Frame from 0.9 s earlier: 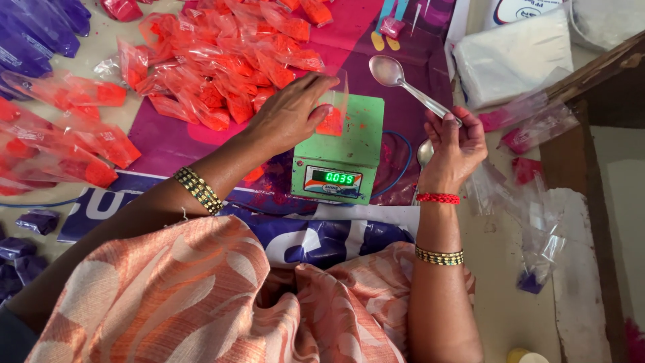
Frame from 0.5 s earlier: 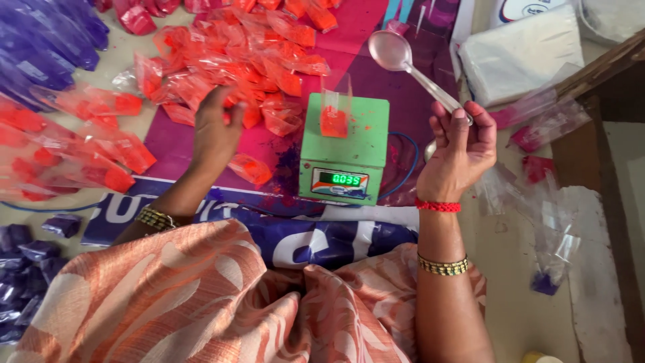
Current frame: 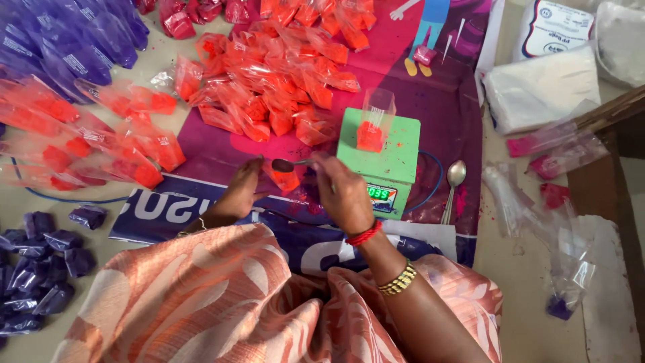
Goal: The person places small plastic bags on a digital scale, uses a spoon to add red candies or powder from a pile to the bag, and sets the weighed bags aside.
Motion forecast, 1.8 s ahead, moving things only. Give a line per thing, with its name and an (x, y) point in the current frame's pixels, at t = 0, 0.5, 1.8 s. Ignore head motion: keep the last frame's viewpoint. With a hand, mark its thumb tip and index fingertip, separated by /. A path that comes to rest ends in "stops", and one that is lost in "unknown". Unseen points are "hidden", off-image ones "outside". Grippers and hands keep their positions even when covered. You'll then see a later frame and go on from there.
metal spoon: (298, 163) hidden (347, 127)
right hand: (318, 167)/(316, 155) (296, 178)/(292, 164) (400, 137)/(398, 133)

